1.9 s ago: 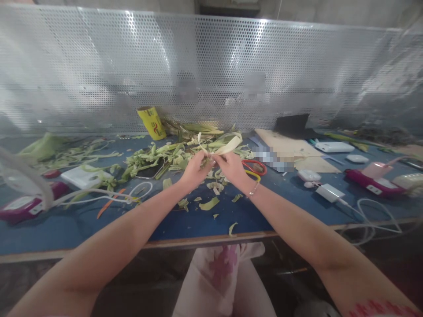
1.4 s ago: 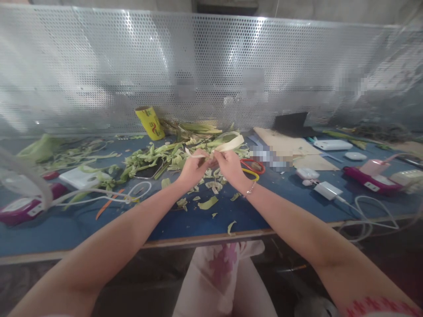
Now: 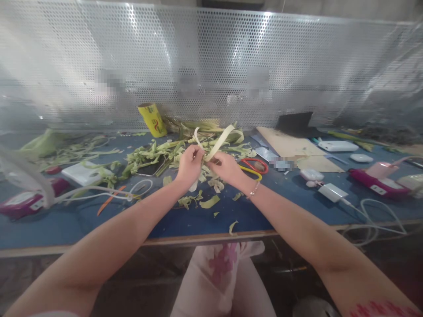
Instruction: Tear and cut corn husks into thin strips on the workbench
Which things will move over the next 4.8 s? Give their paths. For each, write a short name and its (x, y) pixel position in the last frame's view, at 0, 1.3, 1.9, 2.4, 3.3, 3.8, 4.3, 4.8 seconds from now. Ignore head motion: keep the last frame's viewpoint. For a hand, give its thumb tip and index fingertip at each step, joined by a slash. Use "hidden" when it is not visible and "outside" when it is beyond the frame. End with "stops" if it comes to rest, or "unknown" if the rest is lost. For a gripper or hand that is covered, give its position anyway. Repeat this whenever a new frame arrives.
pale green corn husk strip: (207, 158) (205, 160) (204, 157) (203, 158) (210, 159) (216, 153) (218, 154) (215, 155)
left hand: (201, 151)/(202, 156) (202, 150)/(202, 161) (200, 149)/(195, 161) (199, 150)/(195, 160) (205, 148)/(203, 155) (217, 156)/(210, 164) (216, 159)/(213, 165) (216, 163)/(215, 156)
right hand: (207, 164)/(208, 166) (208, 166)/(205, 168) (205, 164)/(211, 170) (204, 165)/(213, 171) (214, 154)/(217, 159) (218, 150)/(218, 154) (223, 146)/(224, 151) (221, 144)/(222, 150)

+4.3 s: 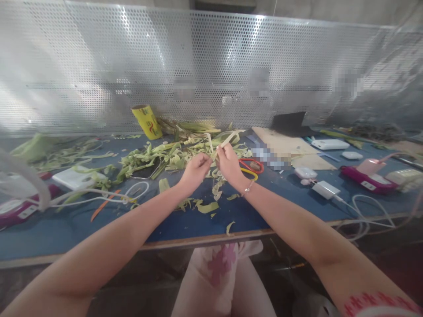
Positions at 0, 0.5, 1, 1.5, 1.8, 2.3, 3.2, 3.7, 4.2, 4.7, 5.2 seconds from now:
pale green corn husk strip: (214, 155) (211, 157) (203, 157) (200, 157) (203, 159) (202, 159) (204, 153) (203, 154) (204, 153) (203, 153) (204, 156)
left hand: (212, 160)/(209, 166) (212, 165)/(211, 157) (198, 152)/(204, 157) (194, 152)/(196, 160) (201, 162)/(204, 162) (201, 150)/(202, 160) (201, 152)/(200, 160) (198, 156)/(196, 155) (198, 152)/(203, 154) (199, 151)/(200, 147) (200, 150)/(202, 162)
right hand: (219, 147)/(220, 152) (217, 145)/(218, 151) (207, 155)/(210, 156) (224, 143)/(231, 136) (203, 166)/(197, 153) (208, 160)/(204, 164) (211, 155)/(208, 157) (211, 153)/(207, 159) (211, 151)/(209, 159) (209, 153)/(204, 157) (210, 156)/(205, 160)

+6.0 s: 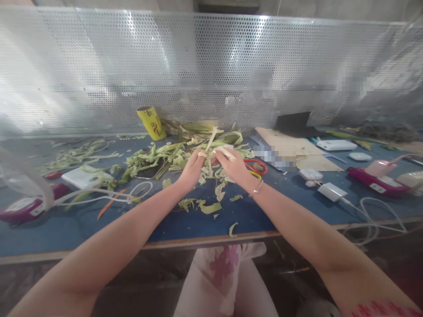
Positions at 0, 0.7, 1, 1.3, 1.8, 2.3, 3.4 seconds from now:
left hand: (204, 151)/(204, 161) (210, 156)/(208, 163) (209, 156)/(209, 159) (212, 157)/(213, 154) (212, 157)/(216, 158) (210, 156)/(215, 153) (211, 158)/(212, 166)
right hand: (213, 151)/(212, 159) (213, 152)/(217, 166) (212, 153)/(219, 168) (211, 153)/(221, 168) (213, 150)/(221, 166) (222, 156)/(225, 162) (220, 152)/(217, 140)

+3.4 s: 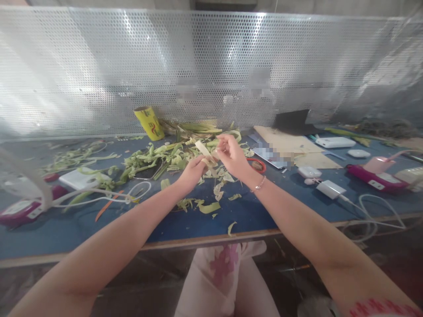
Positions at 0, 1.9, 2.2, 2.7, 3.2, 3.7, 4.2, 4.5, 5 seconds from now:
right hand: (218, 151)/(215, 139) (211, 156)/(210, 158) (211, 157)/(209, 157) (212, 157)/(210, 157) (216, 156)/(214, 155) (218, 156)/(215, 155) (213, 159)/(214, 156) (214, 159)/(214, 156) (220, 147)/(215, 145)

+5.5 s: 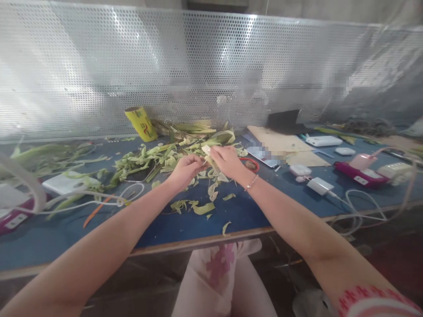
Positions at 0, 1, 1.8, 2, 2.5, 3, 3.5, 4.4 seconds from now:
pale green corn husk strip: (209, 158) (210, 159) (203, 160) (200, 160) (201, 155) (204, 155) stops
left hand: (205, 163)/(200, 166) (204, 165)/(205, 163) (202, 158)/(196, 163) (199, 156)/(195, 162) (191, 151)/(187, 158) (191, 151)/(189, 159) (192, 151)/(190, 159) (194, 153)/(192, 160)
right hand: (210, 150)/(213, 161) (210, 144)/(217, 157) (203, 154)/(208, 161) (201, 157)/(203, 160) (204, 151)/(207, 161) (208, 147)/(214, 158) (211, 147)/(217, 159) (212, 148)/(211, 155)

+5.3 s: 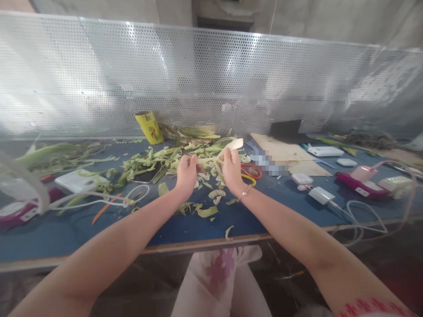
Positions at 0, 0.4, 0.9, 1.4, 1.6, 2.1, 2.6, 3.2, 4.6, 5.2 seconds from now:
pale green corn husk strip: (215, 159) (219, 159) (217, 157) (219, 160) (217, 159) (207, 163) (202, 165) (203, 164) (204, 161) (201, 164)
left hand: (196, 154)/(194, 163) (217, 164)/(211, 171) (212, 169)/(210, 174) (216, 170)/(212, 177) (214, 164)/(212, 172) (202, 156)/(200, 164) (197, 155)/(195, 163) (201, 157)/(197, 163) (199, 153)/(197, 164) (194, 153)/(194, 165)
right hand: (227, 148)/(226, 158) (224, 152)/(221, 158) (218, 154)/(219, 159) (221, 150)/(222, 158) (221, 150)/(222, 157) (209, 158)/(212, 165) (205, 163)/(209, 174) (201, 162)/(208, 170) (209, 156)/(213, 173) (206, 161)/(209, 177)

